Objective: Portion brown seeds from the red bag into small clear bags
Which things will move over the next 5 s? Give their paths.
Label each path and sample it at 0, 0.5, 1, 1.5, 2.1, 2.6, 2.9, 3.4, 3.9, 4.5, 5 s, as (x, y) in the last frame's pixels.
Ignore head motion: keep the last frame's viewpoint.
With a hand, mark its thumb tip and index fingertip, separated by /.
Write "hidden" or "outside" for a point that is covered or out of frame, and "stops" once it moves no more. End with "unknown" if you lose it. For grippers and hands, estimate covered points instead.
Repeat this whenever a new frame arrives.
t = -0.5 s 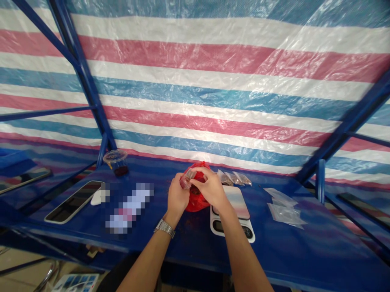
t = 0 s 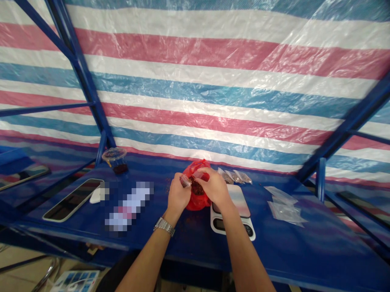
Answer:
small clear zip bag: (185, 181) (184, 180) (181, 188) (180, 183) (185, 183) (184, 181) (184, 179) (179, 175) (189, 175) (172, 173) (184, 185)
small clear scoop cup: (197, 175) (198, 183) (198, 184) (198, 185) (192, 176) (189, 174) (188, 170) (194, 182) (193, 167) (200, 181) (198, 188)
left hand: (189, 184)/(187, 179) (188, 184)/(188, 179) (187, 192)/(182, 188) (181, 189)/(180, 182) (187, 184)/(190, 181) (187, 184)/(187, 178) (188, 179)/(186, 175) (185, 174)/(178, 170) (197, 177)/(189, 164) (178, 176)/(175, 175) (187, 197)/(183, 188)
right hand: (198, 178)/(196, 172) (197, 182)/(196, 178) (199, 188)/(196, 182) (201, 192)/(193, 185) (191, 181)/(191, 172) (188, 180)/(188, 168) (187, 176)/(190, 164) (194, 176)/(194, 171) (194, 170)/(193, 168) (202, 177)/(198, 176) (201, 185)/(198, 183)

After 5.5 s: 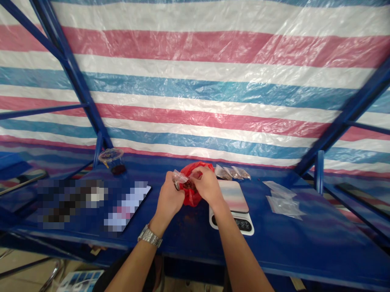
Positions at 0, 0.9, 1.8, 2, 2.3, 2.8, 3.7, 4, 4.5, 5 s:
small clear zip bag: (179, 179) (181, 179) (179, 174) (179, 173) (189, 173) (226, 192) (226, 191) (226, 192) (225, 195) (225, 196)
left hand: (179, 192)/(178, 181) (187, 185)/(185, 176) unknown
right hand: (193, 179)/(191, 176) (194, 173)/(193, 176) (192, 173)/(191, 172) (187, 170)/(185, 171) (196, 163)/(194, 168) (229, 174)/(228, 178) (233, 176)/(230, 180) (229, 176)/(228, 179) (228, 176)/(225, 180) (220, 178)/(220, 182)

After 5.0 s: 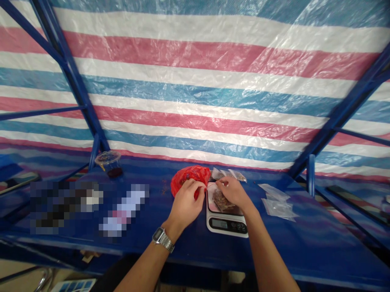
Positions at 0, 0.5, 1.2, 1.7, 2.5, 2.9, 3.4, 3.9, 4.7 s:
small clear zip bag: (222, 200) (208, 189) (197, 181) (196, 182) (224, 170) (236, 176) (242, 182) stops
left hand: (202, 188)/(207, 190) (204, 183)/(205, 182) (191, 174)/(192, 175) (194, 174)/(195, 176) (181, 176)/(177, 171) (184, 196)/(184, 186) (168, 187)/(174, 175) (169, 188)/(179, 181) (166, 179)/(171, 172)
right hand: (217, 181)/(217, 185) (208, 173)/(208, 176) (201, 172)/(205, 166) (198, 173)/(201, 166) (232, 163)/(236, 161) (232, 172)/(230, 169) (194, 186)/(193, 183) (194, 190)/(190, 191) (272, 193)/(271, 189)

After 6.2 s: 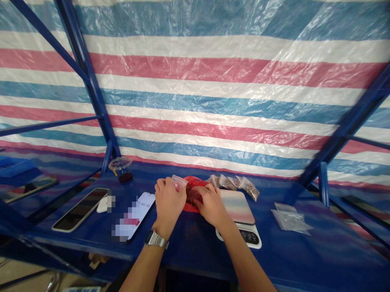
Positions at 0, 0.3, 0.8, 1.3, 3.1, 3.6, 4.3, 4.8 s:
small clear zip bag: (179, 182) (184, 189) (185, 187) hidden (191, 187) (182, 194) stops
small clear scoop cup: (196, 195) (200, 196) (198, 198) (199, 198) (198, 180) (201, 201) (202, 206) (198, 202)
left hand: (180, 186)/(175, 185) (183, 196)/(182, 193) (186, 193)/(188, 190) unknown
right hand: (198, 198)/(191, 191) (205, 199)/(195, 191) (200, 199)/(193, 191) (197, 198)/(191, 192) (209, 187)/(196, 177) (209, 204)/(196, 197) (208, 212)/(196, 203) (203, 208)/(195, 197)

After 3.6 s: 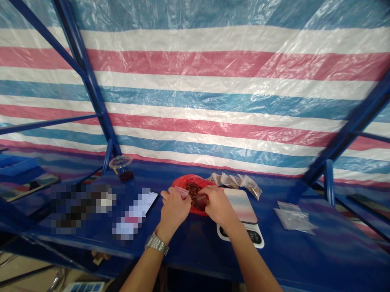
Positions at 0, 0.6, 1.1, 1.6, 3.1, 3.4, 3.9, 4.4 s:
small clear zip bag: (182, 192) (180, 189) (181, 190) (183, 186) (187, 190) (188, 192) (190, 191) (204, 189)
small clear scoop cup: (202, 200) (203, 205) (198, 200) (200, 197) (198, 185) (194, 189) (195, 189) (208, 187)
left hand: (187, 195)/(178, 194) (192, 196)/(189, 193) (193, 196)/(192, 195) (189, 191)/(187, 186) (191, 192)/(190, 190) (188, 192)/(190, 191) (186, 191)/(190, 185) (198, 190)/(205, 172)
right hand: (209, 202)/(196, 196) (209, 211)/(197, 201) (203, 207)/(195, 195) (204, 202)/(199, 195) (204, 190)/(199, 182) (199, 194)/(190, 186) (197, 194)/(193, 186) (206, 193)/(204, 183)

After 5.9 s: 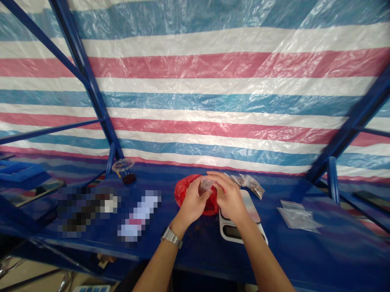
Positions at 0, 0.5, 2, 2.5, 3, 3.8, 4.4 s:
small clear zip bag: (204, 187) (190, 179) (188, 185) (193, 181) (198, 184) (191, 177) (199, 185)
small clear scoop cup: (208, 182) (208, 176) (199, 195) (207, 178) (202, 180) (202, 196) (206, 180)
left hand: (212, 190)/(210, 179) (195, 177)/(194, 173) (192, 177)/(192, 183) (196, 184)/(196, 179) (201, 189)/(202, 178) (193, 180)/(193, 171) (203, 188)/(199, 171)
right hand: (218, 185)/(204, 178) (211, 182)/(208, 173) (202, 198)/(199, 194) (208, 182)/(208, 178) (210, 184)/(199, 179) (205, 192)/(199, 183) (208, 180)/(206, 177)

